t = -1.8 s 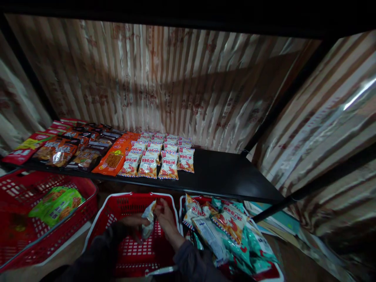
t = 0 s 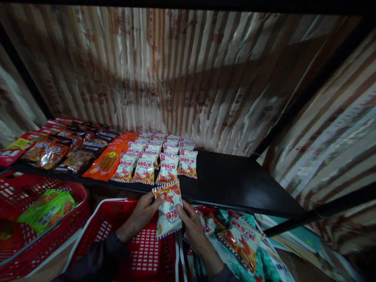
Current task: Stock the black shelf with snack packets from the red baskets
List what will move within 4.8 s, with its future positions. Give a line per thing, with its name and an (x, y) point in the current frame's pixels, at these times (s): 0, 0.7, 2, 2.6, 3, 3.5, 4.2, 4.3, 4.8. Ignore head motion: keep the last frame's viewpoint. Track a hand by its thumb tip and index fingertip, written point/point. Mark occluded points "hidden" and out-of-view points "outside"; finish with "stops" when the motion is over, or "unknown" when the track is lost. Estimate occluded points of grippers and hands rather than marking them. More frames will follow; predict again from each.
white shrimp snack packet with striped edges: (169, 208) (167, 209) (176, 200) (180, 211) (185, 215) (171, 205) (160, 196) (161, 196) (157, 201)
left hand: (166, 195)/(169, 197) (164, 193)/(164, 202) (165, 202)/(168, 196) (166, 208)/(166, 218) (174, 219)/(180, 214) (168, 205)/(171, 201) (149, 180)/(151, 176) (150, 181)/(150, 178) (151, 186)/(146, 187)
right hand: (178, 206)/(172, 199) (176, 208)/(170, 201) (195, 195)/(195, 194) (197, 193)/(195, 194) (196, 192)/(193, 194) (195, 192)/(188, 187) (175, 204)/(174, 212) (175, 205)/(174, 214) (173, 208)/(173, 218)

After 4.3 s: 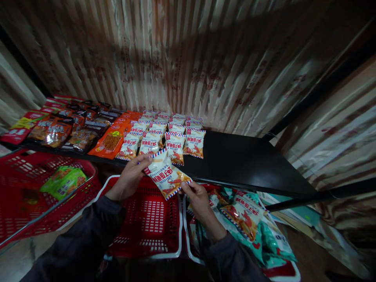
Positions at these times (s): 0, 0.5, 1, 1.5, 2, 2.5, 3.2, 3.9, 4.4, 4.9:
white shrimp snack packet with striped edges: (166, 174) (163, 179) (162, 179) (163, 180) (165, 178) (163, 175) (163, 178) (161, 182) (158, 174) (157, 175)
left hand: (155, 159)/(155, 157) (156, 164)/(151, 165) (153, 161)/(148, 163) (154, 162)/(149, 164) (154, 161)/(149, 163) (148, 162)/(144, 159) (154, 173)/(156, 162) (158, 168)/(158, 167) (148, 164)/(151, 165) (148, 160)/(152, 160)
right hand: (181, 183)/(180, 191) (179, 185)/(179, 195) (180, 185)/(179, 196) (180, 186)/(179, 184) (181, 185)/(182, 185) (179, 182)/(180, 181) (174, 204)/(166, 204) (160, 219)/(156, 212) (176, 187)/(176, 183) (176, 189)/(178, 186)

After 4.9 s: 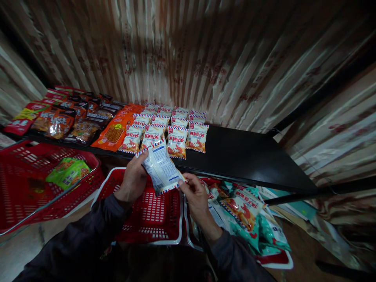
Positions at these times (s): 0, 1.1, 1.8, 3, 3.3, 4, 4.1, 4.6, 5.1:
white shrimp snack packet with striped edges: (161, 168) (165, 169) (180, 169) (181, 173) (184, 175) (204, 162) (205, 155) (204, 145) (201, 144)
left hand: (152, 152)/(156, 152) (159, 158)/(161, 157) (163, 162)/(168, 157) (180, 176)/(175, 167) (187, 184)/(183, 174) (200, 170)/(195, 158) (203, 167)/(197, 151) (200, 159)/(197, 143) (201, 164)/(198, 148)
right hand: (179, 181)/(181, 178) (184, 178)/(189, 170) (180, 188)/(188, 168) (192, 176)/(188, 170) (197, 176)/(191, 173) (216, 162)/(209, 164) (218, 155)/(211, 158) (214, 143)/(207, 146) (210, 143)/(206, 145)

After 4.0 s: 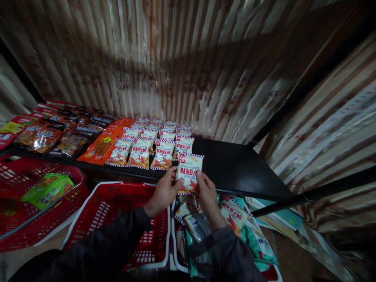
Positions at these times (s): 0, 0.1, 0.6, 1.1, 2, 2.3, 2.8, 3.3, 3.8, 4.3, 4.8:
white shrimp snack packet with striped edges: (189, 173) (189, 166) (189, 157) (186, 156) (184, 157) stops
left hand: (182, 182)/(179, 169) (185, 178)/(181, 163) (184, 171)/(181, 155) (185, 175)/(183, 160) (184, 177)/(182, 162) (184, 178)/(181, 163) (163, 173)/(169, 164) (114, 149)/(113, 142) (119, 145)/(117, 139) (116, 143)/(115, 137) (89, 145)/(96, 140)
right hand: (197, 173)/(192, 175) (199, 167)/(193, 170) (195, 155)/(191, 157) (193, 155)/(191, 157) (190, 155)/(189, 156) (190, 155)/(188, 157) (186, 159)/(191, 151) (122, 152)/(127, 148) (119, 147)/(128, 143) (113, 147)/(123, 141) (88, 152)/(96, 147)

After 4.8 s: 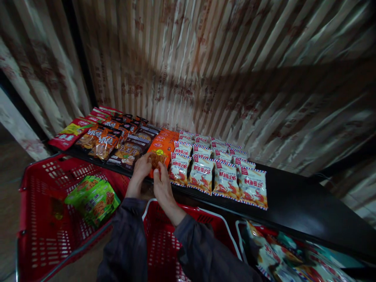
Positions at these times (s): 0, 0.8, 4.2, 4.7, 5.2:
left hand: (148, 158)/(152, 154) (152, 161)/(155, 155) (162, 163)/(160, 154) (160, 161)/(157, 151) (157, 160)/(156, 153)

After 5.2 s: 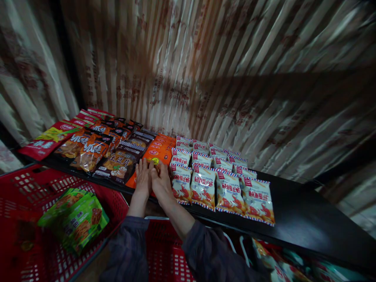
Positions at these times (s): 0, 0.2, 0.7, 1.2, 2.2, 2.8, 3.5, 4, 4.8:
left hand: (152, 170)/(152, 162) (151, 172)/(152, 162) (152, 172)/(151, 162) (177, 173)/(174, 163) (176, 180)/(173, 169) (179, 183)/(174, 168) (177, 182)/(175, 170) (203, 196)/(202, 184) (201, 215)/(203, 195)
right hand: (155, 168)/(158, 160) (152, 167)/(158, 162) (151, 166)/(158, 162) (188, 195)/(192, 182) (183, 175)/(185, 167) (181, 170)/(186, 165) (182, 173)/(187, 163) (222, 192)/(221, 181) (212, 189)/(215, 178)

